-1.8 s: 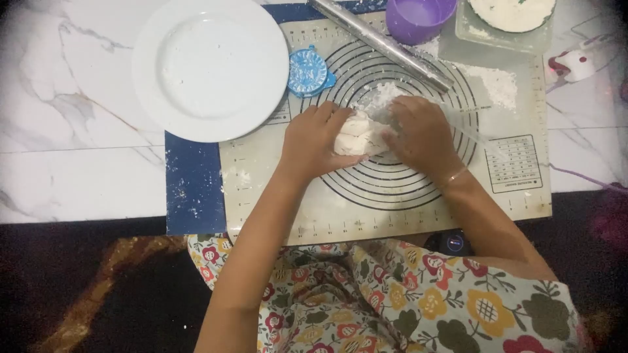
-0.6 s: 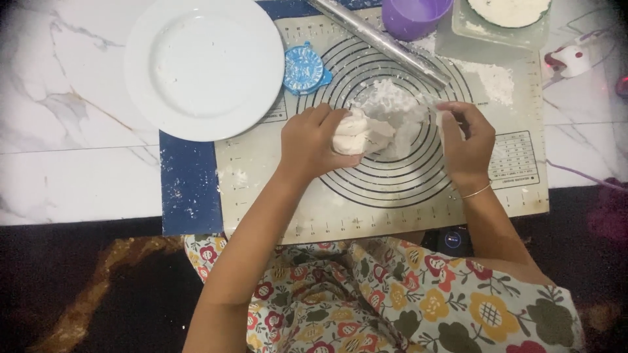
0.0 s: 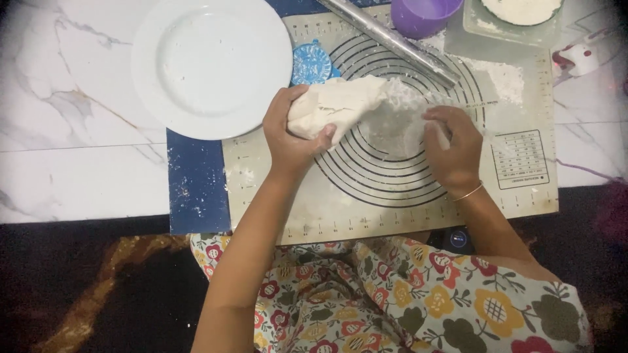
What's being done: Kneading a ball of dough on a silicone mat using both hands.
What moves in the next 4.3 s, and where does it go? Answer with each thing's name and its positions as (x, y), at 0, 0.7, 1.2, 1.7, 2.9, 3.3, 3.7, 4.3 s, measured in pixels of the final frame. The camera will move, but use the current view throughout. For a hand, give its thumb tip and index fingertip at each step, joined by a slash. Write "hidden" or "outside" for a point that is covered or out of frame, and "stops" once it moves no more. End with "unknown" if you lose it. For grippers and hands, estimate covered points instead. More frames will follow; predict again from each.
small ball of white dough: (439, 134) (370, 173) (370, 173) (370, 173) (370, 173) (369, 175) (360, 178) (351, 164)
left hand: (337, 126)/(309, 89) (328, 119)/(300, 84) (327, 119)/(300, 88) (327, 116)/(301, 86) (331, 120)/(306, 90) (329, 120)/(303, 90) (329, 119)/(305, 89) (324, 116)/(303, 90)
right hand: (432, 124)/(425, 120) (391, 125)/(383, 91) (368, 137)/(366, 112) (389, 150)/(377, 121) (396, 184)/(381, 169) (368, 196)/(365, 175) (338, 198)/(333, 168) (335, 162)/(338, 157)

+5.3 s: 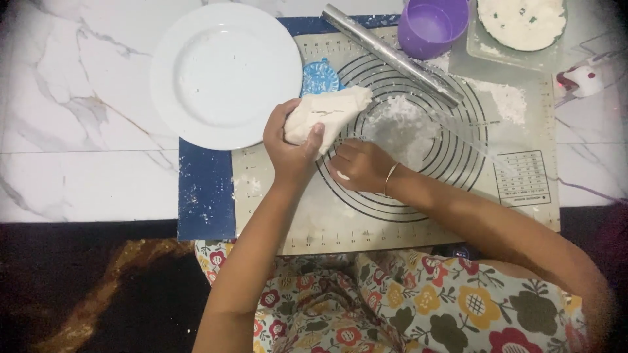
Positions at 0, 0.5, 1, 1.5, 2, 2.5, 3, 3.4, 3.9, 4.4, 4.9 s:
large lump of white dough: (325, 114) (336, 126) (347, 135) (348, 137) (351, 128) (349, 127) (348, 128) (346, 125) (339, 123) stops
small ball of white dough: (346, 173) (360, 194) (373, 190) (373, 190) (373, 190) (373, 190) (373, 190) (373, 190) (373, 190) (373, 190) (364, 189)
left hand: (322, 126)/(303, 103) (342, 138)/(320, 109) (365, 152)/(340, 118) (364, 164)/(340, 120) (372, 158)/(343, 115) (367, 155)/(340, 112) (366, 155)/(339, 112) (366, 153)/(338, 111) (360, 138)/(327, 105) (332, 120)/(314, 95) (323, 110)/(312, 96)
right hand: (330, 162)/(337, 163) (346, 211)/(348, 186) (382, 119)/(375, 111) (355, 132)/(363, 123) (375, 98)/(364, 112) (373, 93)/(367, 116) (373, 92)/(372, 120) (371, 88)/(376, 117) (391, 121)/(381, 133) (376, 160)/(387, 162) (353, 177)/(359, 147)

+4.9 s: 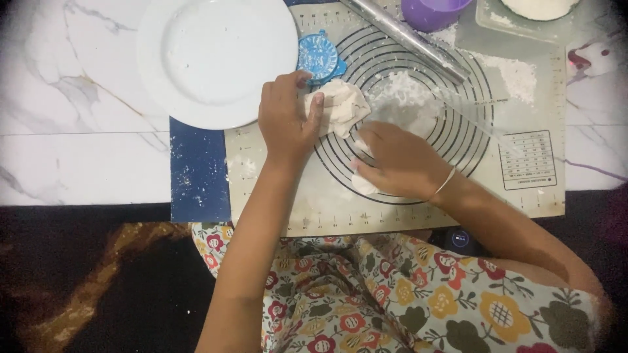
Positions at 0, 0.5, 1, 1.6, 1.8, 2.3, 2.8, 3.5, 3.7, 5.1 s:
small ball of white dough: (366, 181) (359, 185) (359, 180) (358, 166) (356, 162) (393, 133) (398, 130) (362, 159) (380, 183) (419, 136)
left hand: (321, 91)/(310, 76) (317, 88)/(308, 75) (312, 88)/(308, 78) (304, 88)/(307, 77) (299, 85)/(305, 76) (295, 83)/(302, 75) stops
right hand: (354, 164)/(361, 131) (342, 185)/(345, 154) (340, 174)/(353, 163) (339, 154)/(351, 157) (339, 150)/(348, 152) (373, 129)/(377, 131) (393, 148)/(397, 113) (368, 172)/(361, 142) (386, 194)/(371, 164) (428, 130)/(402, 119)

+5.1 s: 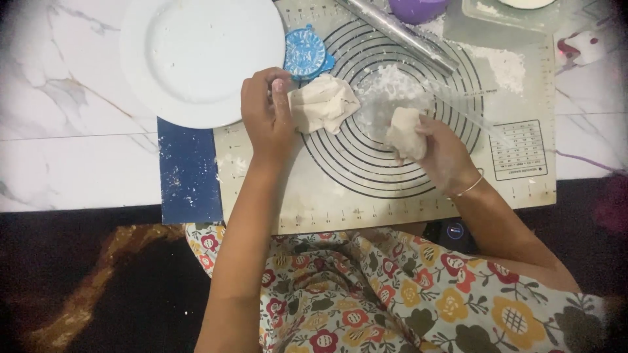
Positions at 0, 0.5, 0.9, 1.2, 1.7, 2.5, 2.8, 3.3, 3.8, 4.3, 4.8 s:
small ball of white dough: (406, 133) (410, 137) (426, 91) (425, 86) (415, 90) (375, 129) (375, 132) (374, 141) (378, 142) (378, 136) (390, 163)
left hand: (279, 82)/(288, 77) (319, 101)/(330, 100) (394, 105)/(402, 99) (406, 139)/(404, 109) (405, 122)/(397, 79) (348, 88)/(398, 104) (363, 88)/(398, 103) (382, 102)/(385, 137) (383, 103)/(386, 144) (373, 96)/(384, 140) (425, 177)/(402, 156)
right hand: (419, 127)/(394, 117) (396, 120)/(394, 124) (412, 64)/(405, 96) (412, 59)/(404, 96) (453, 54)/(419, 73) (506, 130)/(467, 106) (474, 109)/(443, 106) (453, 108)/(418, 121) (442, 110)/(410, 127) (439, 108)/(409, 125) (433, 133)/(397, 108)

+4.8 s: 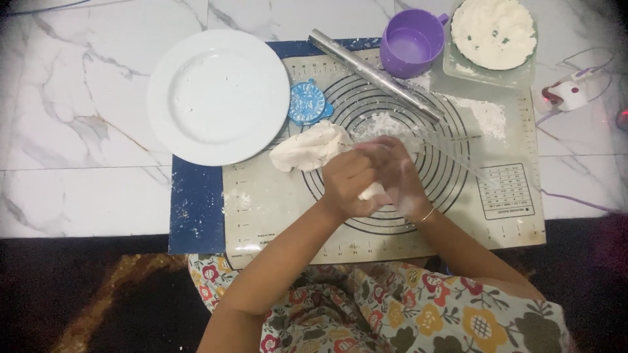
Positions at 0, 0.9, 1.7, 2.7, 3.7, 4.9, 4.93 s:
small ball of white dough: (371, 188) (397, 163) (419, 170) (389, 156) (412, 174) (393, 166) (390, 167)
left hand: (397, 200)/(380, 182) (367, 203)/(370, 142) (364, 200)/(375, 145) (331, 201)/(359, 152) (349, 174)/(373, 151) (375, 169)/(378, 142) (376, 170)/(377, 141)
right hand: (409, 162)/(378, 140) (391, 140)/(386, 162) (416, 145)/(408, 174) (411, 136)/(381, 128) (421, 144)/(410, 171) (408, 136)/(393, 162) (407, 141)/(392, 159)

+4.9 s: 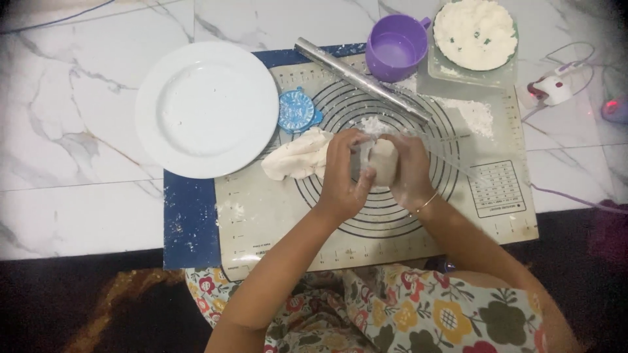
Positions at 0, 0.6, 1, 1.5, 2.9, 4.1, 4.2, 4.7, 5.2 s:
small ball of white dough: (383, 162) (365, 156) (355, 169) (350, 173) (368, 197) (382, 183) (383, 182) (386, 175) (386, 160)
left hand: (368, 165)/(368, 137) (352, 142)/(366, 124) (328, 134)/(367, 146) (344, 133)/(368, 162) (389, 195)/(385, 187) (387, 181)/(383, 157) (388, 178)/(383, 156) (382, 170)/(381, 154) (360, 162)/(363, 140)
right hand: (399, 136)/(385, 154) (363, 173)/(371, 151) (424, 153)/(413, 156) (400, 158)/(392, 163) (390, 156)/(364, 165) (377, 179)/(370, 158) (373, 177)/(370, 158) (373, 165)/(371, 159) (372, 153)/(375, 141)

